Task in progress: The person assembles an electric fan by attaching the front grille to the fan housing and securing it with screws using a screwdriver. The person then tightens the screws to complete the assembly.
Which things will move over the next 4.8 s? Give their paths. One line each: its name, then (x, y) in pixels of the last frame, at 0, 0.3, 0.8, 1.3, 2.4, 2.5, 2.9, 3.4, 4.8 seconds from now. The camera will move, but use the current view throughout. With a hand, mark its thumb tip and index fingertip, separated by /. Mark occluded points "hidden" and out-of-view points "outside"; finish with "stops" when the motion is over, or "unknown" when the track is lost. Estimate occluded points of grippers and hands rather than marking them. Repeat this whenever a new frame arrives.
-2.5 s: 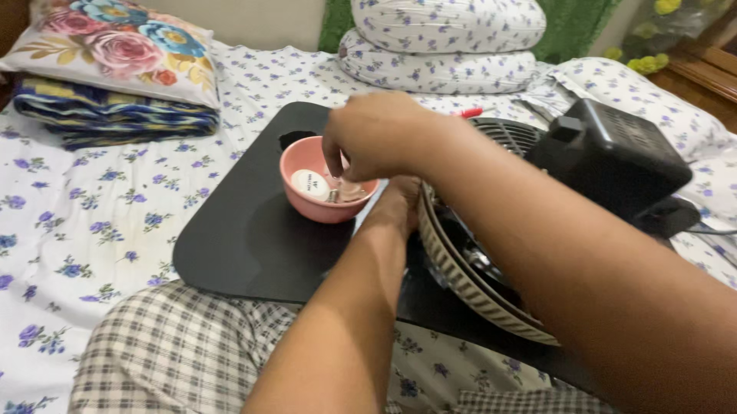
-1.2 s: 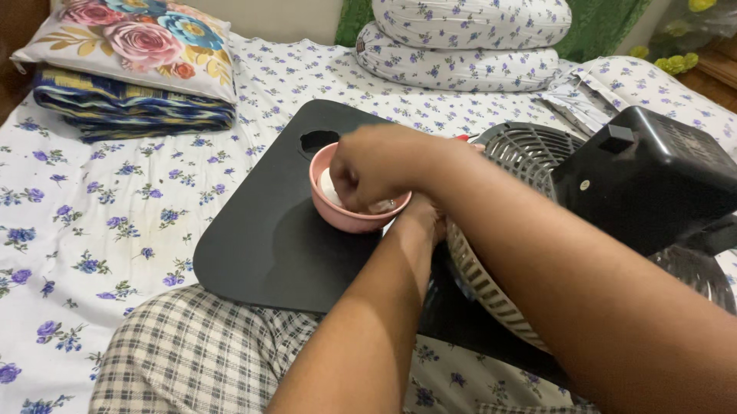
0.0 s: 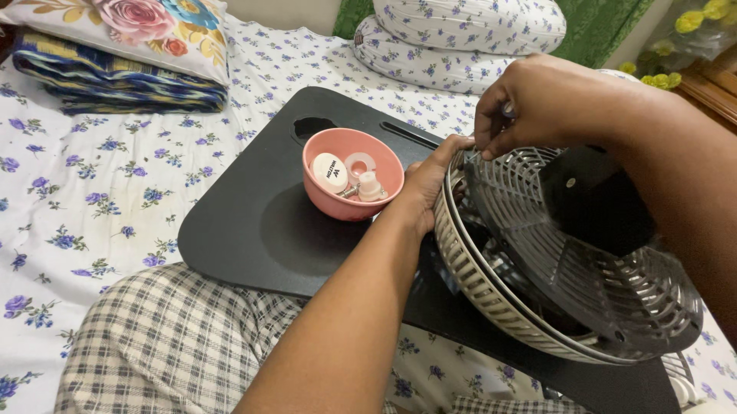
red screwdriver with clear handle: (507, 110) (500, 109) (490, 119) (491, 125) (604, 111) (601, 112) (593, 115) (627, 48) (564, 59)
small metal screw: (476, 153) (471, 153) (459, 159) (464, 154) hidden hidden hidden hidden (463, 164)
right hand: (489, 159)/(488, 147) (486, 157)/(482, 142) (464, 164)/(472, 144) (480, 153)/(471, 146) (483, 152)/(475, 147) (481, 151)/(476, 144) (474, 152)/(475, 145) (543, 20)/(536, 43) outside

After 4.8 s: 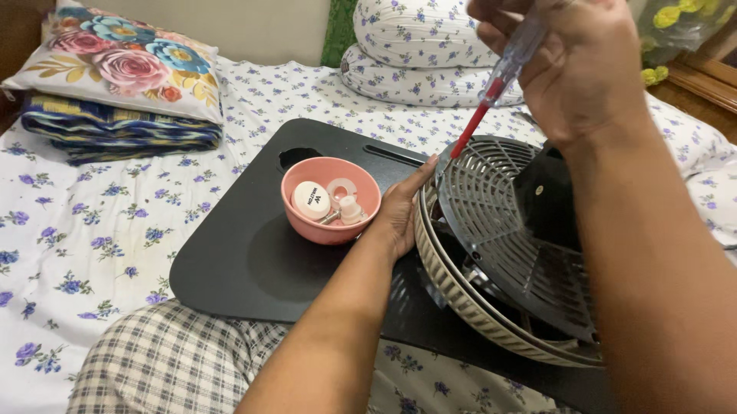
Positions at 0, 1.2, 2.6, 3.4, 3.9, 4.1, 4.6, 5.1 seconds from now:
red screwdriver with clear handle: (500, 80) (487, 95) (499, 93) (494, 103) (493, 95) (489, 96) (509, 101) (492, 104)
electric fan head with black motor and grilles: (547, 239) (560, 234) (560, 235) (566, 237) (565, 234) (564, 231) (560, 234) (562, 245)
left hand: (431, 160)/(448, 173) (433, 161)/(452, 172) (436, 161)/(453, 171) (436, 161)/(458, 171) (437, 161)/(455, 169) (435, 160)/(455, 169) (435, 160)/(454, 172) (420, 175)/(439, 176)
right hand: outside/(538, 27) outside/(498, 26) outside/(518, 36) (524, 18)/(508, 46) (529, 25)/(503, 49) (526, 4)/(507, 27) (553, 0)/outside (539, 26)/(529, 16)

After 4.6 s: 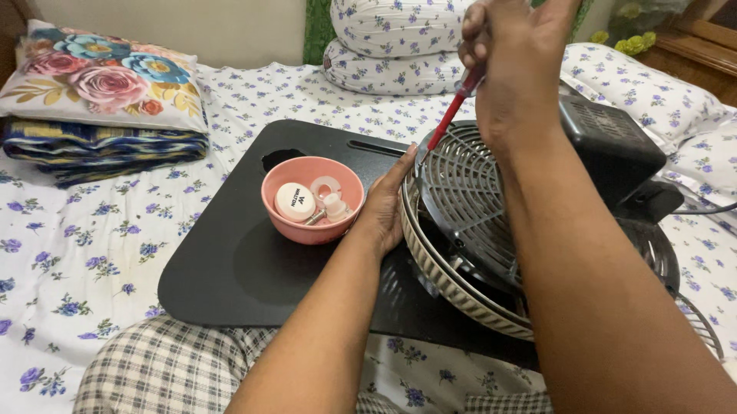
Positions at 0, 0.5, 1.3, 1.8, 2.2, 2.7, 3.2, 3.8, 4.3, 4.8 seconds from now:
red screwdriver with clear handle: (470, 83) (453, 88) (466, 92) (472, 92) (480, 92) (477, 93) (458, 90) (476, 92) (477, 91) (478, 76)
electric fan head with black motor and grilles: (541, 212) (548, 222) (552, 223) stops
left hand: (410, 150)/(432, 159) (401, 166)/(420, 166) (410, 164)/(416, 152) (421, 163)/(425, 154) (418, 166)/(424, 155) (421, 166)/(423, 154) (437, 159)/(439, 150) (446, 145)/(456, 148) (442, 149)/(457, 159) (450, 136)/(457, 140)
right hand: outside (488, 3)/outside outside/(482, 9) outside/(495, 10) outside outside (473, 7)/outside (488, 16)/(475, 19) outside/(471, 20) outside/(489, 13)

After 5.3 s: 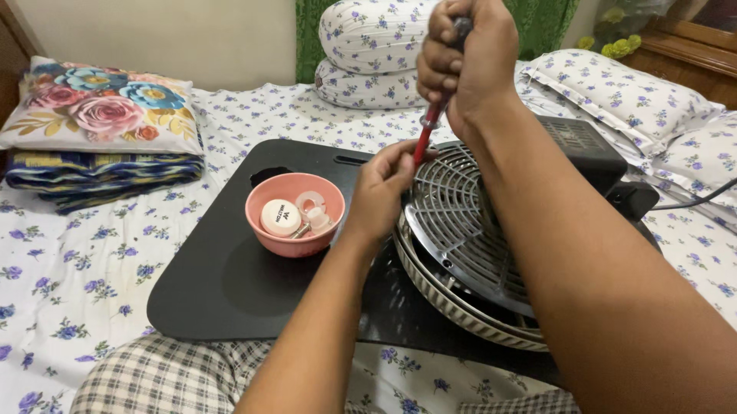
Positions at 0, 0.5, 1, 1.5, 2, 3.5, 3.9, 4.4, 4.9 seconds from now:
red screwdriver with clear handle: (438, 101) (417, 102) (431, 114) (424, 111) (424, 104) (431, 113) (446, 107) (438, 118) (435, 117)
left hand: (412, 155)/(425, 146) (415, 163)/(409, 161) (413, 165)/(423, 162) (415, 161)/(427, 165) (414, 161)/(425, 169) (421, 215)/(401, 164) stops
right hand: outside/(455, 39) (423, 9)/(405, 32) (451, 9)/(447, 50) (429, 1)/(421, 45) outside/(426, 39) outside/(439, 48) outside/(475, 27) outside/(459, 45) outside/(458, 49)

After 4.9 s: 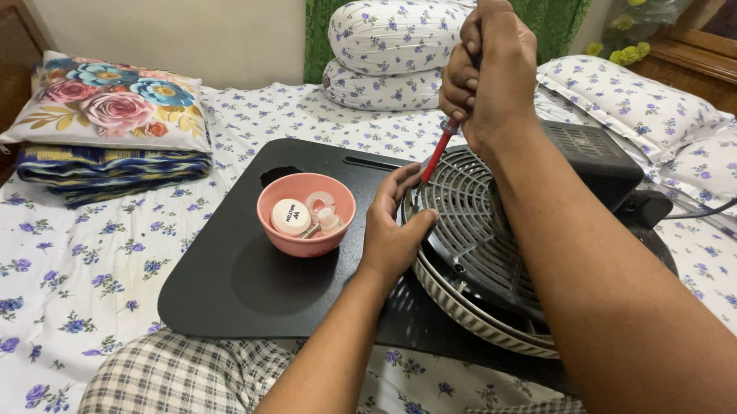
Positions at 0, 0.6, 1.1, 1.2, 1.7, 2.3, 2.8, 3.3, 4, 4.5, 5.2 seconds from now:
red screwdriver with clear handle: (454, 117) (411, 113) (446, 112) (450, 114) (455, 112) (445, 109) (450, 114) (455, 116) (442, 108) (447, 110) (451, 113)
left hand: (432, 213)/(415, 166) (431, 214)/(414, 166) (430, 213)/(412, 165) (431, 213)/(413, 166) (430, 213)/(415, 167) (431, 213)/(415, 169) (432, 214)/(414, 166) (428, 212)/(413, 168) (423, 170)/(434, 173) (431, 161)/(435, 158) (435, 205)/(416, 160)
right hand: outside/(480, 49) (415, 23)/(409, 51) outside/(451, 39) outside/(469, 46) (496, 7)/(478, 41) (493, 4)/(459, 41) (476, 0)/(460, 31) (498, 18)/(472, 50) outside/(441, 34) (465, 12)/(458, 34) (500, 7)/(456, 55)

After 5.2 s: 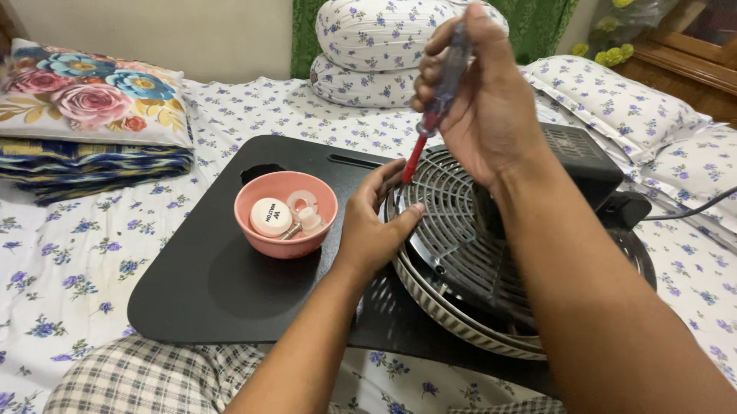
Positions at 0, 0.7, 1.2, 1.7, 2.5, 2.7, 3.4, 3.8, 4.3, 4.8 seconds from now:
red screwdriver with clear handle: (434, 113) (449, 138) (726, 137) (711, 208) (657, 177) (661, 176) (674, 175) stops
left hand: (420, 206)/(402, 160) (418, 209)/(402, 166) (423, 206)/(394, 180) (415, 201)/(407, 183) (276, 172)/(265, 164) (272, 212)/(274, 193) (292, 218)/(275, 220) (270, 231)/(268, 230) (288, 229)/(279, 229) (339, 180)/(332, 178)
right hand: (482, 4)/(439, 54) (519, 20)/(492, 55) (611, 55)/(619, 65) (644, 197)/(637, 183) (621, 206)/(632, 192) (625, 205)/(632, 189) (630, 195)/(630, 187) (631, 200)/(633, 188) (628, 194)/(631, 187) (638, 203)/(650, 193)

